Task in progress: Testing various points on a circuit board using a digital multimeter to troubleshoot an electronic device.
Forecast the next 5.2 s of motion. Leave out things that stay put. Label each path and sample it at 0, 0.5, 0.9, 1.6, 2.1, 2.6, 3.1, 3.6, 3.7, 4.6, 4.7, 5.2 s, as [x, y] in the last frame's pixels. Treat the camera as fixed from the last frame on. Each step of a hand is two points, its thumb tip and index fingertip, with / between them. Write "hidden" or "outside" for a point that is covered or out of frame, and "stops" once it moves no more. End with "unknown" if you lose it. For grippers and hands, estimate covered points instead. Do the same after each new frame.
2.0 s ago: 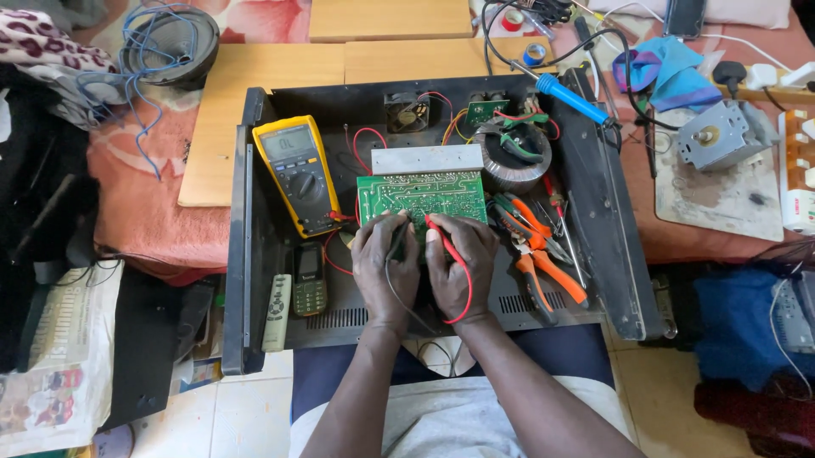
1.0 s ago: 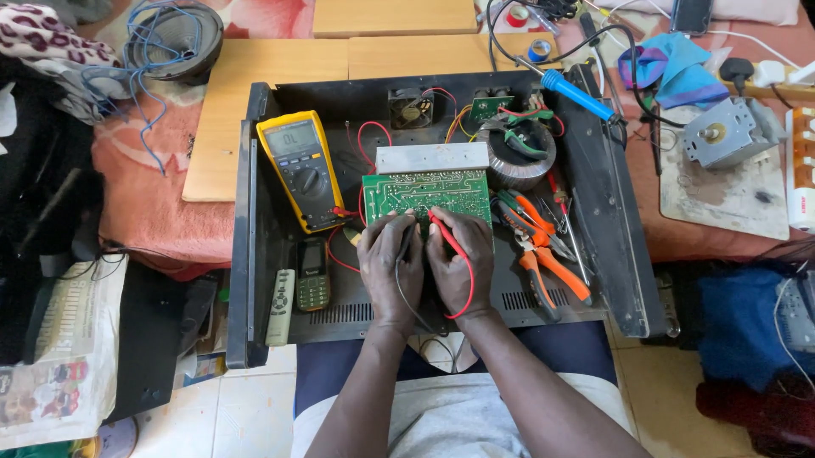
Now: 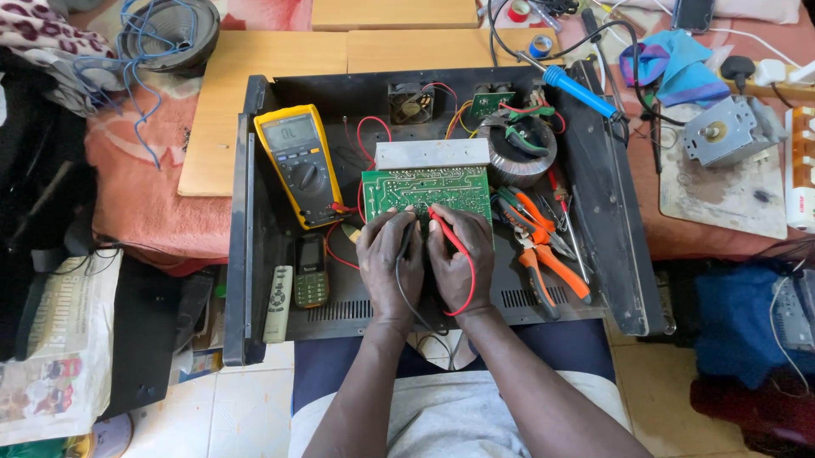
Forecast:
red multimeter probe: [446, 229] [447, 229] [446, 229] [446, 228] [464, 208] [452, 196] [451, 190] stops
right hand: [435, 220]/[433, 205] [436, 220]/[435, 206] [435, 221]/[434, 205] [434, 219]/[433, 205] [453, 204]/[456, 189] [443, 193]/[440, 190] stops

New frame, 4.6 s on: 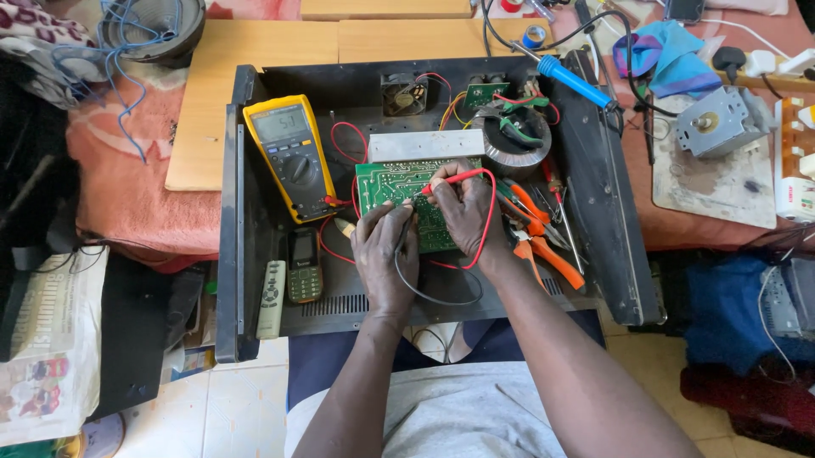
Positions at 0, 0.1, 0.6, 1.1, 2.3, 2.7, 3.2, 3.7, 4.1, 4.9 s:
red multimeter probe: [447, 181] [447, 181] [447, 180] [448, 181] [448, 183] [447, 183] [446, 183] [447, 183] [447, 183] [445, 217]
right hand: [434, 182]/[431, 184] [434, 181]/[431, 183] [434, 182]/[430, 183] [435, 182]/[431, 183] [436, 182]/[434, 183] [437, 183]/[433, 185] [437, 182]/[433, 184] [436, 182]/[433, 184] [436, 183]/[433, 183] [430, 210]/[438, 202]

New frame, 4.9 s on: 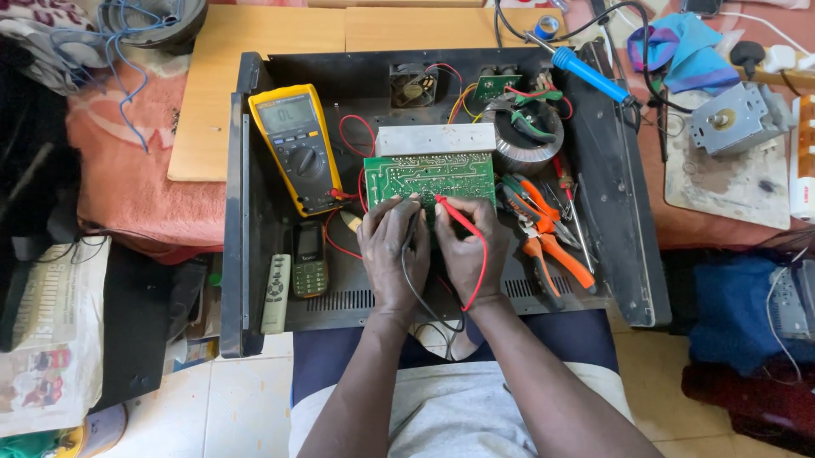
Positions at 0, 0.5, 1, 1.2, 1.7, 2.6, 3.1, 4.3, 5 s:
red multimeter probe: [456, 214] [453, 216] [453, 215] [453, 214] [453, 214] [487, 219] [506, 217] [415, 255] [368, 255]
black multimeter probe: [413, 225] [412, 228] [411, 228] [412, 228] [412, 228] [415, 227] [438, 249] [392, 251] [350, 272]
left hand: [420, 214]/[421, 209] [421, 216]/[421, 211] [420, 215]/[421, 210] [420, 216]/[422, 211] [419, 217]/[422, 210] [424, 215]/[423, 209] [449, 229]/[448, 223] [410, 258]/[409, 230] [354, 272]/[359, 258]
right hand: [440, 207]/[449, 199] [438, 207]/[446, 207] [439, 205]/[449, 206] [440, 205]/[447, 205] [439, 205]/[446, 204] [476, 210]/[477, 200] [498, 205]/[498, 187] [429, 254]/[410, 224] [414, 253]/[448, 194]

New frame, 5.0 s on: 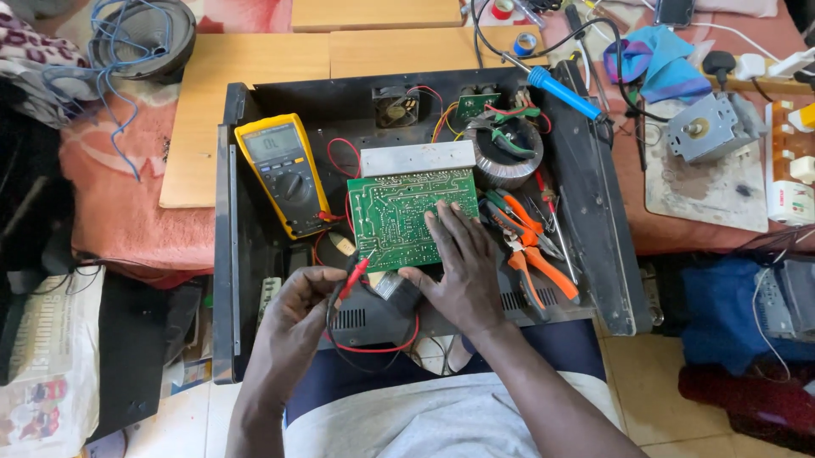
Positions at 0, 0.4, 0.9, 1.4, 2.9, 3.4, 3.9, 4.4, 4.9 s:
green circuit board with heatsink: [414, 207] [414, 209] [415, 209] [417, 210] [409, 140] [403, 147] [396, 147] [395, 146] [377, 156]
red multimeter probe: [354, 276] [337, 272] [321, 290] stops
black multimeter probe: [336, 294] [319, 299] hidden hidden hidden hidden hidden hidden hidden
left hand: [341, 293]/[346, 279] [306, 306]/[326, 286] [300, 277]/[316, 257] [355, 214]/[351, 203] [354, 113]/[345, 97] [352, 137]/[340, 116] [344, 156]/[337, 136] [382, 177]/[383, 172] [385, 160]/[386, 158]
right hand: [399, 272]/[429, 213] [429, 243]/[457, 203] [430, 242]/[456, 204] [448, 224]/[479, 193] [463, 121]/[458, 145] [447, 105]/[460, 151] [433, 105]/[448, 144] [433, 102]/[441, 140] [415, 142]/[439, 164]

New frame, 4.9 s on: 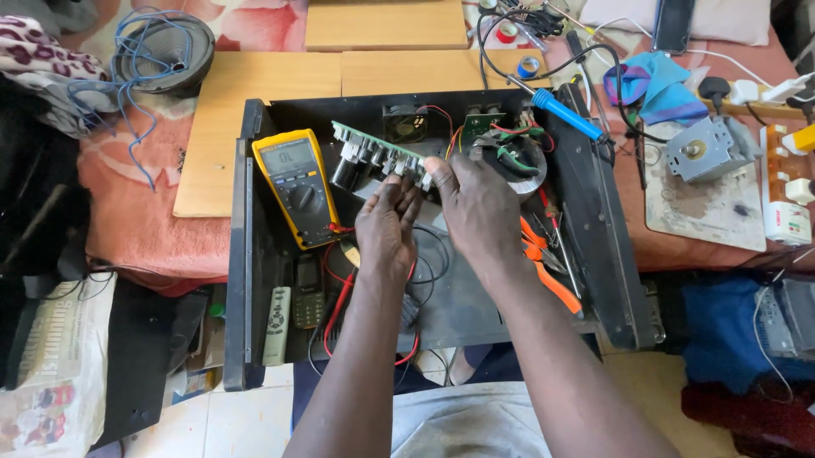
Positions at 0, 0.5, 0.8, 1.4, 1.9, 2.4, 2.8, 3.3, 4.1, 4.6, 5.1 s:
green circuit board with heatsink: [388, 172] [383, 196] [383, 207] [384, 221] [385, 220] [385, 215] [396, 206] [407, 225] [407, 224] [409, 223] [415, 223]
left hand: [397, 176]/[398, 174] [390, 204]/[389, 203] [395, 218]/[387, 215] [388, 232]/[395, 223] [391, 237]/[392, 227] [397, 234]/[394, 223] [410, 224]/[403, 210] [405, 239]/[418, 227] [413, 239]/[415, 227] stops
right hand: [429, 160]/[450, 181] [403, 231]/[423, 208] [393, 255]/[419, 224] [397, 283]/[416, 244] [398, 285]/[417, 246] [404, 274]/[416, 241] [421, 255]/[429, 225] [438, 293]/[443, 257] [437, 291]/[436, 255] [443, 290]/[439, 253] [450, 282]/[446, 252]

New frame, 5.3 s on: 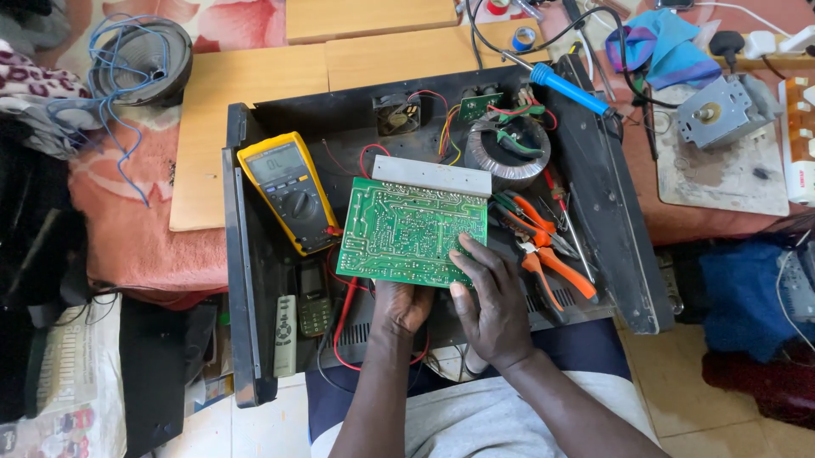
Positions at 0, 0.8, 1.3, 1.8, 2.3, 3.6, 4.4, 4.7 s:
green circuit board with heatsink: [415, 223] [416, 221] [415, 221] [415, 221] [415, 221] [431, 190] [438, 185] [438, 185]
left hand: [421, 236]/[419, 220] [419, 237]/[418, 222] [418, 236]/[416, 221] [421, 238]/[419, 222] [420, 236]/[417, 222] [439, 210]/[428, 197] [432, 221]/[432, 195] [430, 222]/[429, 192]
right hand: [456, 284]/[450, 252] [456, 283]/[447, 252] [455, 283]/[448, 251] [455, 283]/[449, 251] [457, 282]/[448, 250] [491, 171]/[484, 181] [498, 165]/[494, 179] [500, 162]/[495, 176]

